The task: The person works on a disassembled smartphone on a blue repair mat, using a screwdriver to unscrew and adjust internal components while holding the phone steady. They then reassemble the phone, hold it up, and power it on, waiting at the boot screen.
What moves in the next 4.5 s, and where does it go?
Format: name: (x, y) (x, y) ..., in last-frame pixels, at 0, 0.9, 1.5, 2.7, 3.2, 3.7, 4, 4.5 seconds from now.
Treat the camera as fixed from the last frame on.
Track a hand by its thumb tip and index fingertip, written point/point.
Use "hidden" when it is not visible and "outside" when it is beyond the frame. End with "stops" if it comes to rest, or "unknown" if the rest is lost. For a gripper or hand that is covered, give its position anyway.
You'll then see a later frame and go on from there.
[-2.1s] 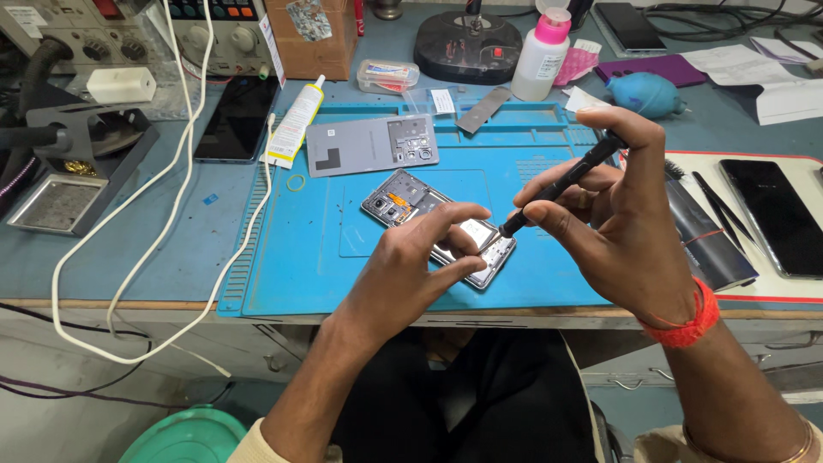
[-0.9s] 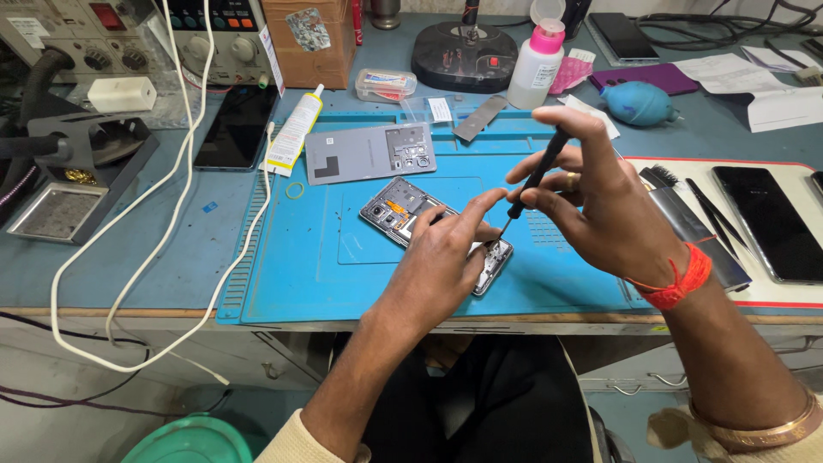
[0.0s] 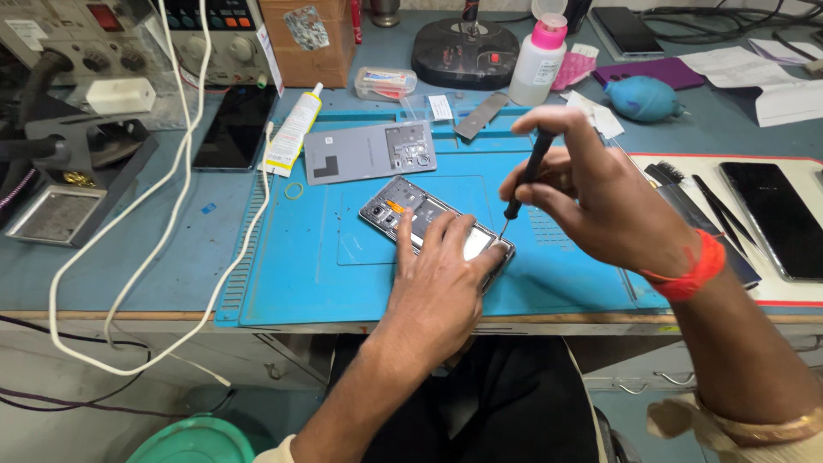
black precision screwdriver: (527, 180) (526, 180) (525, 179) (588, 164) (585, 179) stops
left hand: (467, 276)/(504, 246) (471, 278)/(503, 246) (471, 279)/(504, 250) (480, 277)/(496, 237) (491, 291)/(503, 246) (361, 212)/(359, 195) (327, 218)/(319, 210) (363, 205)/(360, 202)
right hand: (517, 194)/(525, 128) (514, 194)/(521, 135) (514, 194)/(521, 133) (559, 163)/(627, 112) (563, 178)/(629, 135) (565, 177)/(631, 134) (560, 179)/(623, 133) (566, 178)/(630, 135)

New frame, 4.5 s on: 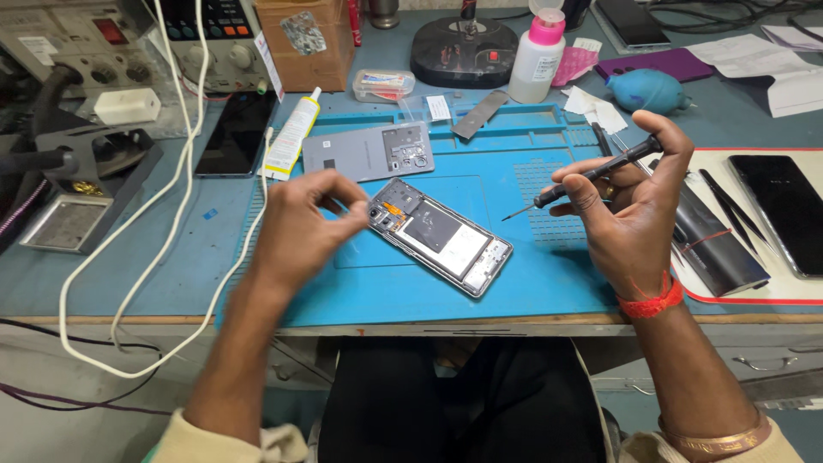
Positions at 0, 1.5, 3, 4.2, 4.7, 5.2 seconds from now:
black precision screwdriver: (583, 177) (527, 190) (508, 188) (501, 185) (524, 175) (514, 197)
left hand: (363, 207)/(360, 204) (483, 253)/(496, 212) (350, 214)/(346, 210) (365, 191)/(356, 186) (473, 250)/(467, 211) (467, 273)/(467, 236)
right hand: (568, 176)/(633, 129) (519, 205)/(542, 122) (504, 204)/(498, 130) (492, 202)/(496, 125) (511, 187)/(548, 98) (509, 211)/(526, 120)

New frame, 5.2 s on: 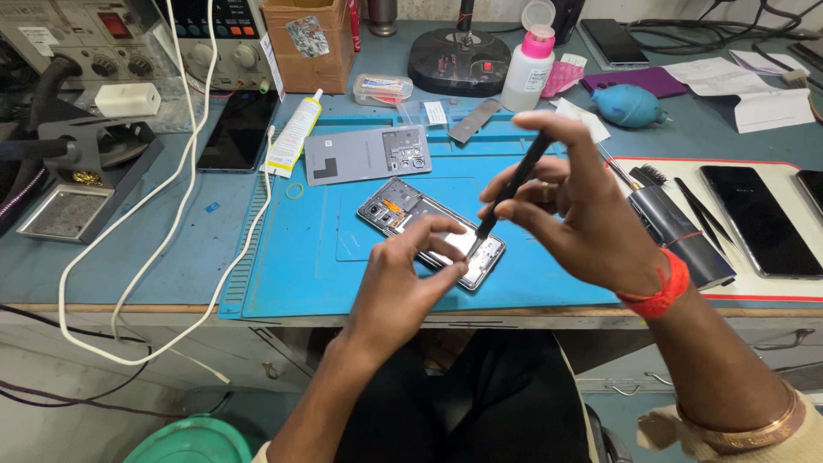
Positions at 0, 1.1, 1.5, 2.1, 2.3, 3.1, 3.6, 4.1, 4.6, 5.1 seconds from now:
black precision screwdriver: (507, 197) (482, 215) (485, 212) (487, 212) (478, 218) (484, 213) (480, 218) (494, 204) (521, 191) (533, 183)
left hand: (460, 270)/(460, 235) (403, 268)/(422, 236) (333, 226)/(334, 216) (335, 233)/(332, 228) (335, 230)/(332, 226) (375, 220)/(370, 213) (445, 250)/(445, 226) (459, 274)/(451, 243) (474, 262)/(468, 233) (481, 252)/(497, 212)
right hand: (502, 210)/(519, 125) (476, 240)/(464, 160) (472, 234)/(476, 151) (472, 233)/(479, 156) (472, 237)/(466, 163) (463, 238)/(476, 161) (469, 242)/(470, 165) (478, 224)/(503, 137) (512, 210)/(533, 118) (521, 199)/(543, 115)

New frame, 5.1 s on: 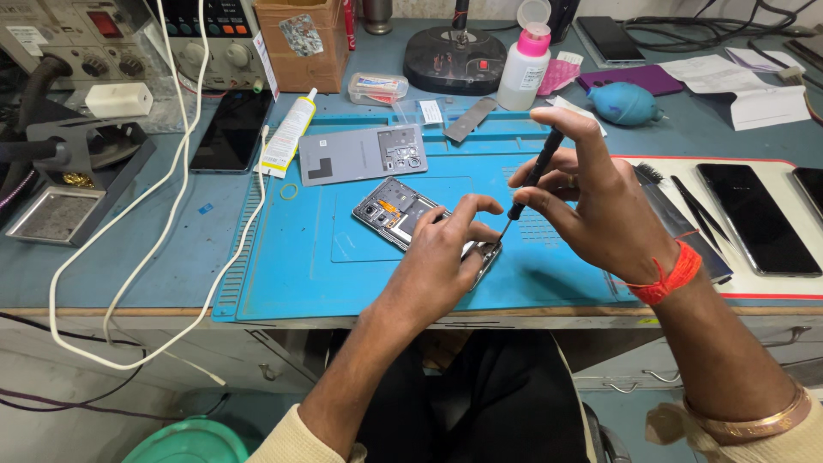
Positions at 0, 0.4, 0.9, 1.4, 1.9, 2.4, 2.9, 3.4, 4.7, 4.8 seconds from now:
left hand: (478, 252)/(494, 211) (481, 251)/(494, 211) (379, 239)/(385, 216) (306, 232)/(299, 229) (302, 231)/(295, 226) (354, 227)/(345, 220) (478, 238)/(483, 219) (480, 245)/(483, 221) (483, 248)/(482, 202) (481, 251)/(484, 203)
right hand: (519, 198)/(539, 113) (524, 208)/(522, 127) (516, 192)/(526, 118) (516, 196)/(520, 119) (521, 197)/(527, 121) (505, 196)/(525, 116) (512, 204)/(516, 125) (508, 203)/(522, 124) (520, 190)/(569, 104) (520, 195)/(561, 107)

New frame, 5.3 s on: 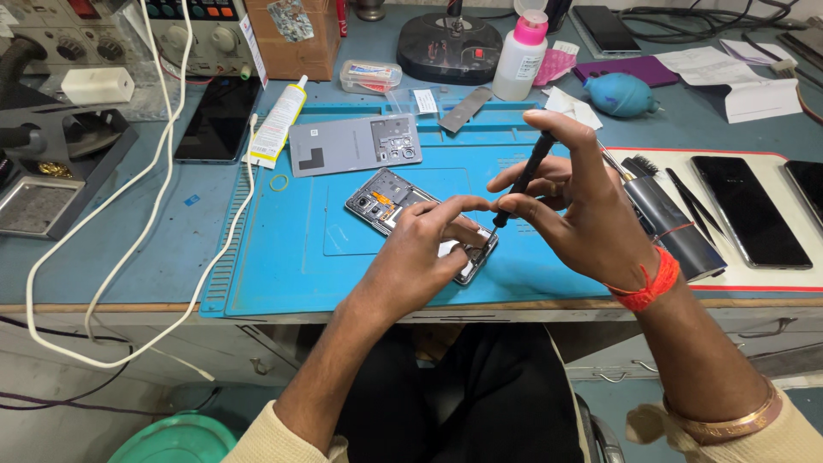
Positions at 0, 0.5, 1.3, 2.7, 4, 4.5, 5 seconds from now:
black precision screwdriver: (519, 188) (522, 180) (506, 191) (506, 186) (516, 183) (510, 193) (502, 204)
left hand: (466, 252)/(491, 208) (455, 237)/(477, 196) (444, 221)/(462, 209) (339, 208)/(333, 200) (470, 258)/(470, 212) (469, 261)/(480, 213) (463, 263)/(479, 213)
right hand: (505, 203)/(531, 121) (507, 202)/(527, 110) (496, 214)/(501, 129) (497, 204)/(504, 123) (492, 207)/(537, 111) (498, 216)/(522, 125) (495, 229)/(506, 136)

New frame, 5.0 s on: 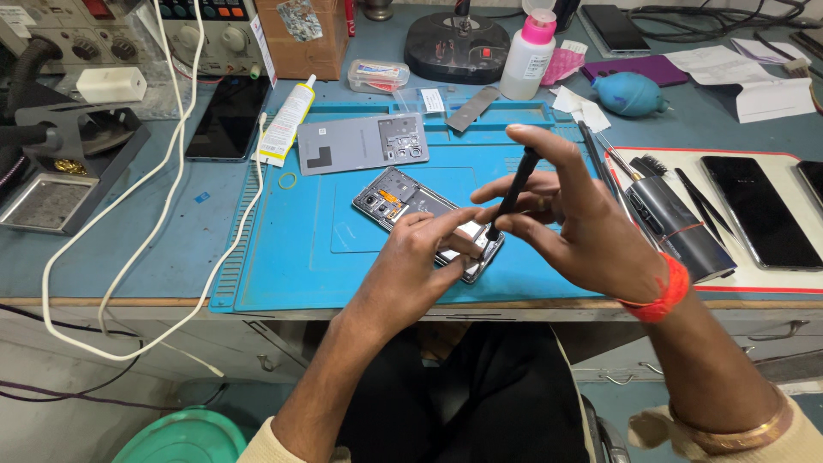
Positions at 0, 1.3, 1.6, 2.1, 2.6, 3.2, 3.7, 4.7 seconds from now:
black precision screwdriver: (508, 203) (511, 192) (503, 196) (503, 203) (499, 205) (493, 203) (585, 178) (578, 182)
left hand: (469, 262)/(485, 212) (452, 245)/(469, 200) (451, 244)/(466, 194) (451, 245)/(466, 194) (457, 243)/(469, 200) (460, 246)/(472, 204) (470, 280)/(476, 258) (465, 285)/(467, 273)
right hand: (501, 228)/(513, 136) (488, 218)/(518, 124) (490, 222)/(514, 130) (492, 227)/(506, 140) (492, 231)/(495, 152) (483, 228)/(494, 148) (553, 184)/(637, 126) (562, 182)/(615, 157)

